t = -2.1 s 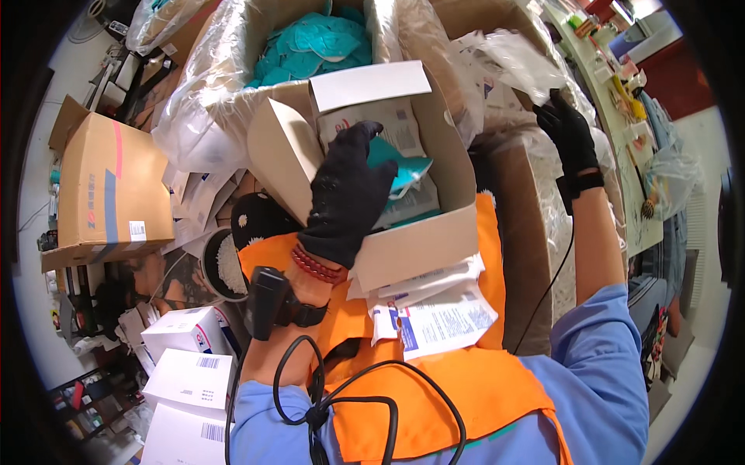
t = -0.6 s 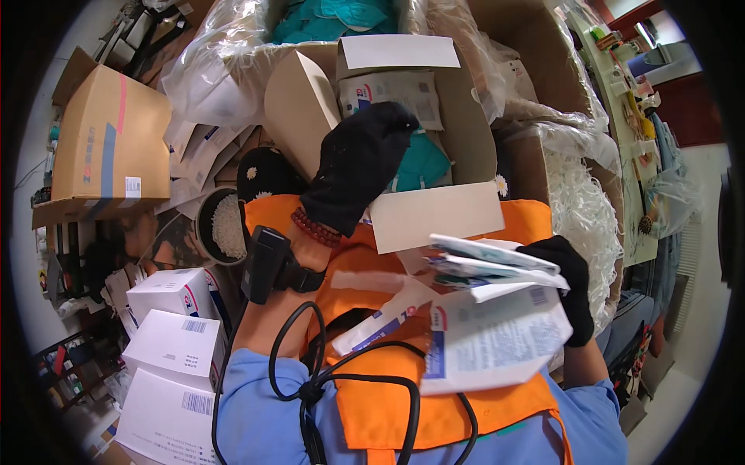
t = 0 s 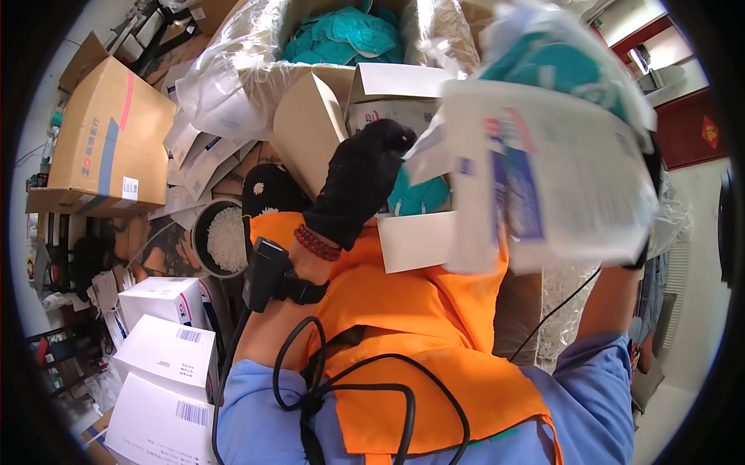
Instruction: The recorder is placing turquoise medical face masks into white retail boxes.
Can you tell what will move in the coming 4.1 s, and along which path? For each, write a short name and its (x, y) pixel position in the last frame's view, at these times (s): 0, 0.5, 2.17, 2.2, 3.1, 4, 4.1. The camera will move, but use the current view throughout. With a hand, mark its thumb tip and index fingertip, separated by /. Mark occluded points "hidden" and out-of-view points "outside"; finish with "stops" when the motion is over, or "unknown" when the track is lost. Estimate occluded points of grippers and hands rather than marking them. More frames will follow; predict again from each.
open white retail box: (390, 169) (390, 169) (401, 148) (400, 152) (393, 167) (395, 180) (395, 180)
bunch of printed mask pouches: (547, 151) (455, 162) (445, 129) (443, 136) (451, 159) (504, 168) (508, 164)
left hand: (391, 150)/(395, 135) (436, 212)/(424, 106) (415, 240)/(422, 228) (416, 240)/(424, 229) (413, 255)/(414, 240) (439, 191)/(443, 157) (428, 184)/(431, 162)
right hand: (609, 145)/(610, 130) (479, 142)/(480, 120) (482, 155)/(481, 151) (485, 157)/(484, 152) (498, 189)/(497, 178) (538, 186)/(537, 187) (544, 185)/(542, 186)

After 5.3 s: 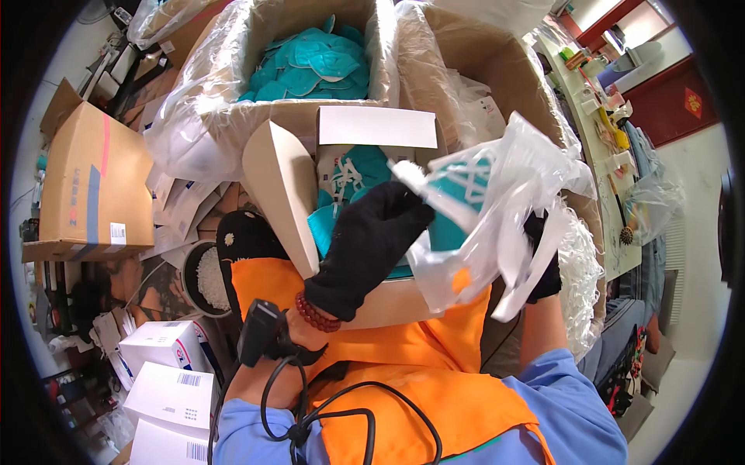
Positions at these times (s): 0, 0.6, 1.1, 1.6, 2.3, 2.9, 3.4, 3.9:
bunch of printed mask pouches: (501, 209) (579, 152) (513, 87) (487, 108) stops
stack of turquoise masks: (456, 200) (398, 225) (393, 220) (405, 156) (404, 165) (391, 192) (399, 188) (386, 199)
left hand: (424, 218)/(424, 197) (370, 228)/(373, 183) (365, 229)/(365, 195) (341, 186)/(357, 177) (366, 211)/(389, 199) (357, 201)/(361, 185) (354, 215)/(374, 193) (370, 187)/(370, 161)
right hand: (530, 216)/(523, 190) (568, 170)/(559, 155) (540, 111)/(533, 114) (454, 168)/(451, 152) (441, 179)/(440, 171) (417, 216)/(422, 183) (430, 196)/(434, 172) (422, 206)/(424, 172)

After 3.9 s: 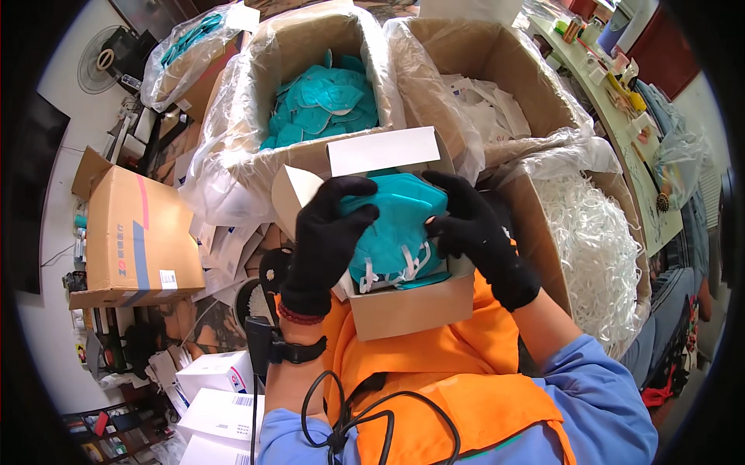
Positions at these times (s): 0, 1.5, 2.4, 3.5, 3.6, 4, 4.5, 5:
stack of turquoise masks: (393, 221) (453, 181) (488, 149) (506, 134) (506, 134) (511, 130) (547, 140) (446, 306)
left hand: (376, 213)/(371, 191) (407, 239)/(405, 225) (388, 222)/(411, 229) (406, 230)/(420, 230) (409, 232)/(423, 231) (408, 234)/(420, 248) (380, 246)/(386, 254) (419, 255)/(422, 244)
right hand: (427, 221)/(427, 189) (451, 185)/(453, 178) (493, 149)/(486, 142) (510, 139)/(510, 131) (510, 138)/(511, 131) (516, 134)/(516, 127) (551, 132)/(545, 129) (461, 323)/(429, 304)

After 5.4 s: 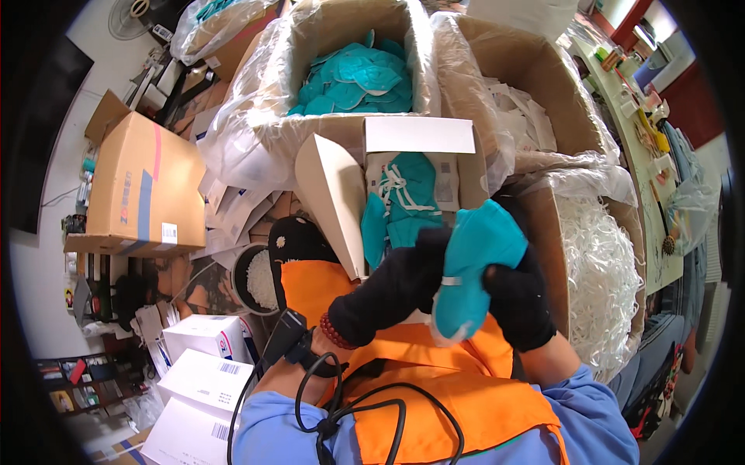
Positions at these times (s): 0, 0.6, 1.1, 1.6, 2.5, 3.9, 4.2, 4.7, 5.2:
stack of turquoise masks: (475, 267) (538, 350) (599, 206) (470, 139) (524, 111) (639, 240) (564, 195) (520, 200) (504, 195)
left hand: (447, 275)/(458, 253) (400, 341)/(403, 331) (246, 265)/(245, 255) (325, 169)/(362, 161) (448, 254)/(451, 261) (290, 268)/(299, 257) (265, 249)/(263, 246) (258, 295)/(253, 291) (234, 264)/(234, 260)
right hand: (485, 280)/(469, 250) (538, 359)/(509, 334) (602, 229)/(615, 196) (482, 156)/(456, 109) (542, 103)/(528, 86) (620, 259)/(603, 228) (580, 190)/(549, 187) (539, 187)/(501, 177) (514, 198)/(513, 177)

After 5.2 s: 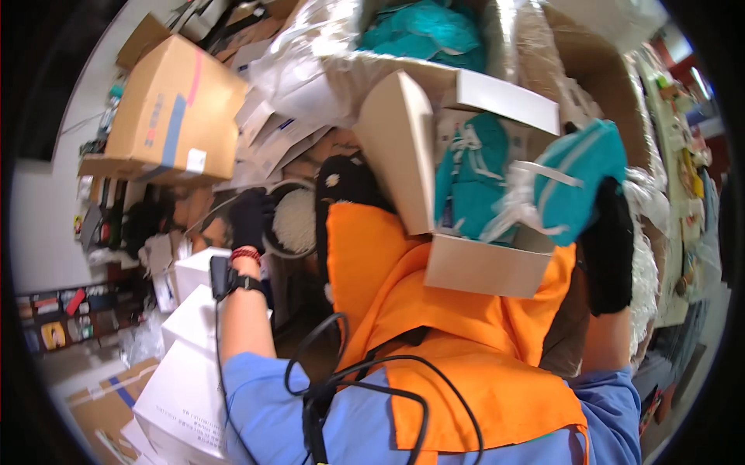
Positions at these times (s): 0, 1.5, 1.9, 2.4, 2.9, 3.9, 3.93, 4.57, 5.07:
stack of turquoise masks: (576, 180) (623, 150) (593, 159) (558, 172) (529, 211) (493, 225) (485, 217) (494, 226) (479, 207)
left hand: (263, 202)/(263, 197) (519, 224)/(521, 230) (511, 205)/(521, 163) (554, 212)/(535, 193) (514, 233)/(528, 203) (487, 177)/(480, 178) (481, 166)/(472, 168) (503, 166)/(492, 168) (483, 148)/(493, 137)
right hand: (587, 187)/(586, 166) (623, 167)/(633, 135) (626, 153)/(596, 146) (592, 157)/(563, 157) (534, 221)/(553, 142) (520, 224)/(522, 213) (518, 236)/(519, 225) (497, 239)/(537, 138) (512, 204)/(506, 188)

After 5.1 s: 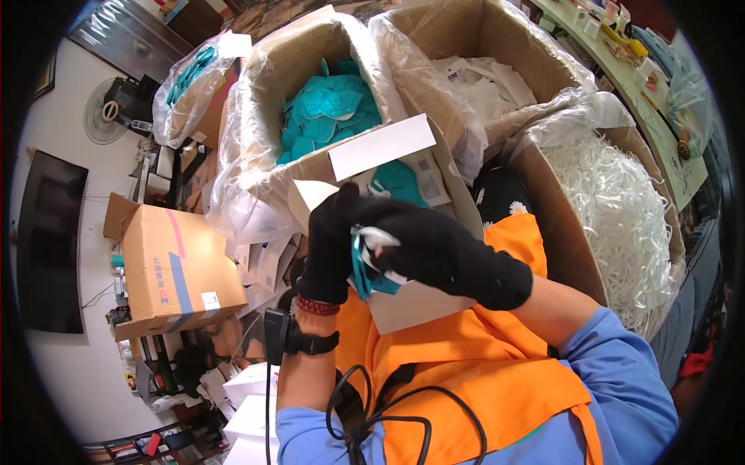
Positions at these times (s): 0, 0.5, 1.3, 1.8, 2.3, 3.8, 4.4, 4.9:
stack of turquoise masks: (370, 265) (362, 276) (354, 253) (315, 257) (342, 285) (357, 237) (366, 194) (331, 101)
bunch of white elastic straps: (378, 241) (348, 221) (374, 211) (375, 245) (390, 222) (382, 199) (414, 183) hidden
left hand: (364, 212)/(369, 197) (359, 190)/(363, 184) (309, 181)/(325, 200) (308, 209)/(321, 232) (341, 211)/(346, 215) (359, 168)/(359, 147) (346, 183)/(357, 180) (329, 134)/(343, 130)
right hand: (377, 257)/(365, 249) (337, 237)/(339, 241) (365, 233)/(381, 221) (360, 274)/(365, 244) (373, 278)/(361, 242) (349, 218)/(344, 209) (382, 190)/(391, 200) (611, 124)/(617, 122)

